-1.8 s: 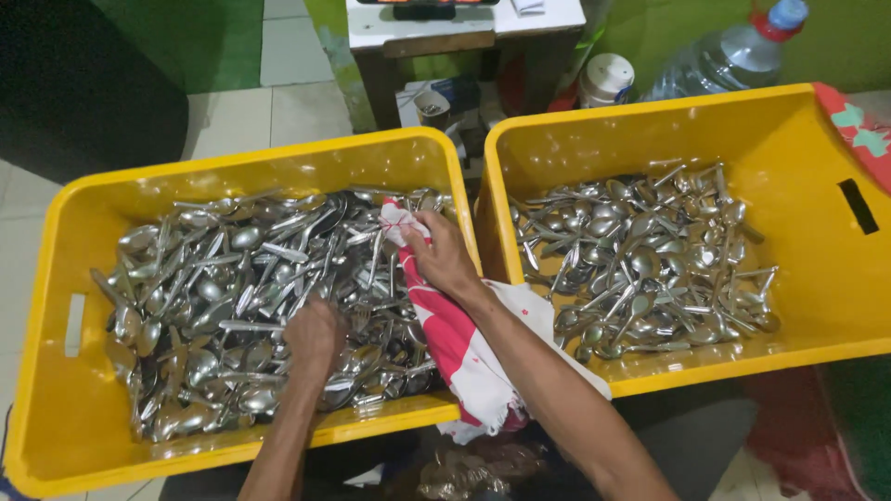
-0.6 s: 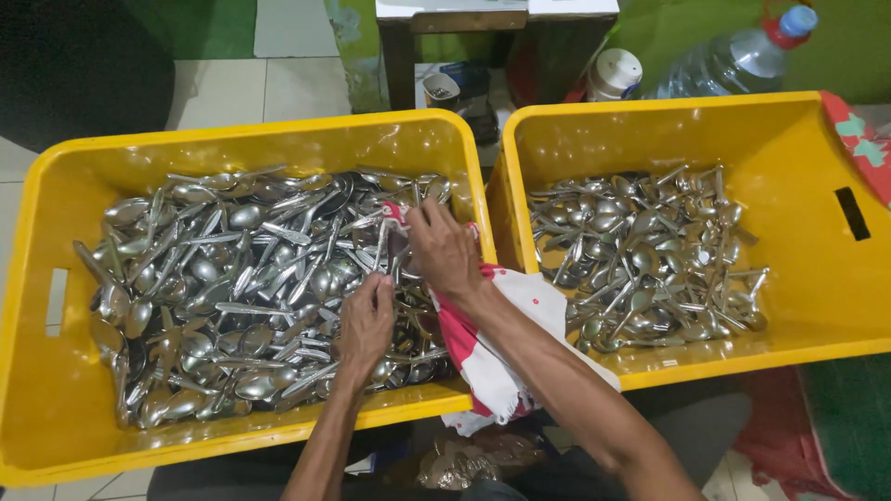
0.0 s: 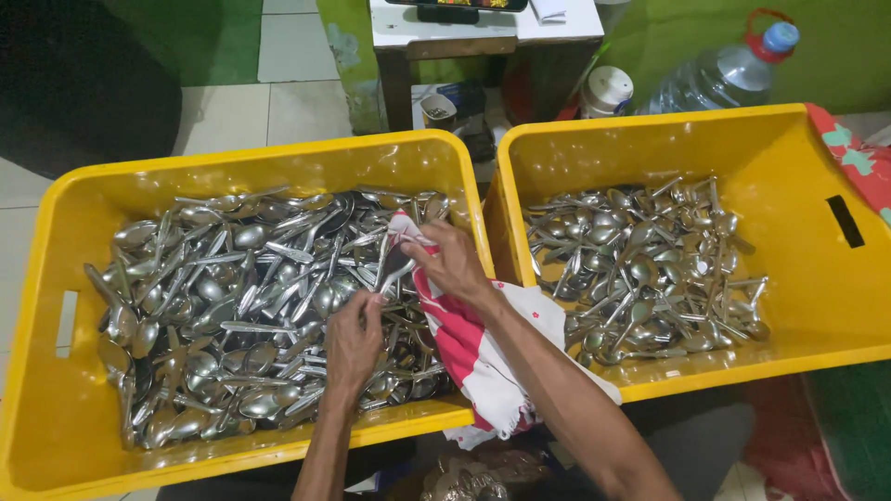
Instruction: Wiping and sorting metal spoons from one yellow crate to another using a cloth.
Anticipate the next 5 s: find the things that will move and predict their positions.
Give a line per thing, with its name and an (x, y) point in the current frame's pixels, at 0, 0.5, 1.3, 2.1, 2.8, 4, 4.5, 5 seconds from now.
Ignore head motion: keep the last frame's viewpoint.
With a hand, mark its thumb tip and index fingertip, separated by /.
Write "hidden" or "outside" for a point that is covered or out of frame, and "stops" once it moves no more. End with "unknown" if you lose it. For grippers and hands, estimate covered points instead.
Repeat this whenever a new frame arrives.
red and white cloth: (476, 345) (482, 352) (487, 346) (470, 342) (501, 340) (470, 344) (478, 353) (492, 343)
metal spoon: (388, 264) (324, 266) (371, 277) (388, 284) (355, 284) (368, 236) (345, 268) (359, 291)
left hand: (370, 297)/(379, 315) (358, 283)/(359, 285) (363, 296)/(373, 297) (369, 299)/(380, 301) (363, 296)/(371, 291) (438, 319)/(422, 310) (352, 284)/(367, 277) (351, 289)/(368, 304)
right hand: (402, 247)/(418, 246) (374, 296)/(386, 301) (390, 248)/(393, 252) (397, 235)/(406, 232) (380, 270)/(370, 263) (417, 224)/(412, 224) (373, 274)/(380, 269) (371, 266)/(362, 258)

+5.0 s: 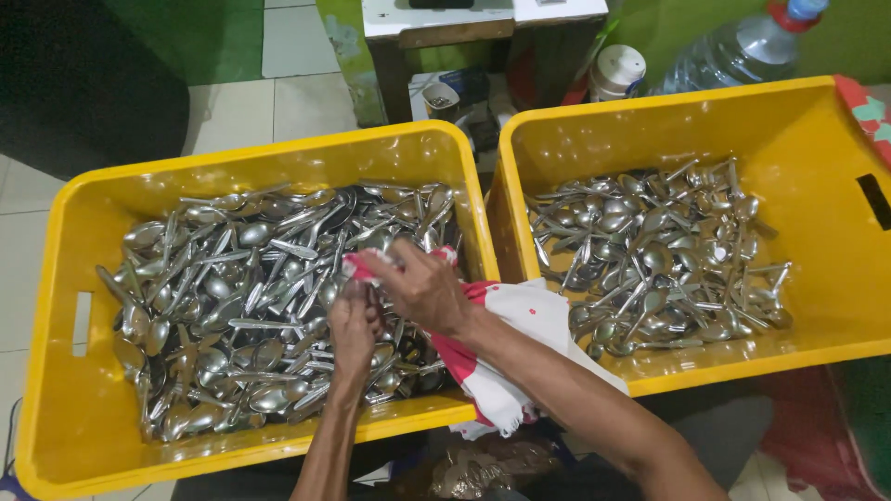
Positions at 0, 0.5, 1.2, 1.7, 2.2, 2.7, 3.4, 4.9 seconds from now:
red and white cloth: (501, 341) (501, 346) (479, 345) (487, 347) (501, 349) (500, 356) (510, 352) (486, 351)
metal spoon: (368, 289) (387, 279) (394, 269) (380, 294) (370, 306) (348, 304) (337, 313) hidden
left hand: (360, 287)/(377, 302) (387, 302)/(395, 307) (394, 296)/(392, 284) (342, 283)/(368, 272) (338, 278)/(360, 259) (320, 282)/(349, 270) (290, 288)/(306, 294) (304, 242)/(266, 251)
right hand: (378, 265)/(369, 256) (393, 255)/(384, 248) (404, 254)/(410, 263) (393, 264)/(396, 263) (375, 279)/(370, 274) (379, 327)/(377, 327) (388, 320)/(389, 312) (402, 304)/(403, 303)

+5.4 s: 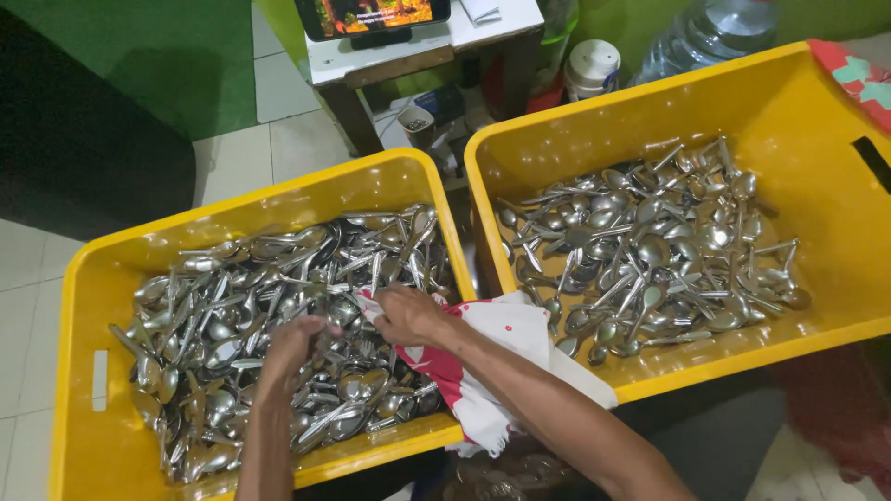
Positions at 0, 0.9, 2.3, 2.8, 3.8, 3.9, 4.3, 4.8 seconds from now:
red and white cloth: (480, 365) (484, 361) (489, 363) (461, 354) (460, 380) (464, 382) (469, 372) (470, 380)
metal spoon: (326, 326) (357, 337) (356, 332) (357, 308) (358, 358) (342, 345) (353, 244) (342, 264)
left hand: (316, 324)/(327, 326) (359, 349)/(376, 370) (353, 349)/(371, 353) (347, 353)/(363, 358) (333, 370)/(346, 381) (317, 353)/(313, 330) (415, 328)/(418, 337) (394, 303)/(387, 294)
right hand: (384, 321)/(383, 312) (365, 316)/(351, 309) (375, 297)/(371, 297) (399, 248)/(400, 251) (383, 339)/(381, 326) (384, 323)/(395, 324) (398, 268)/(409, 294) (397, 292)/(399, 300)

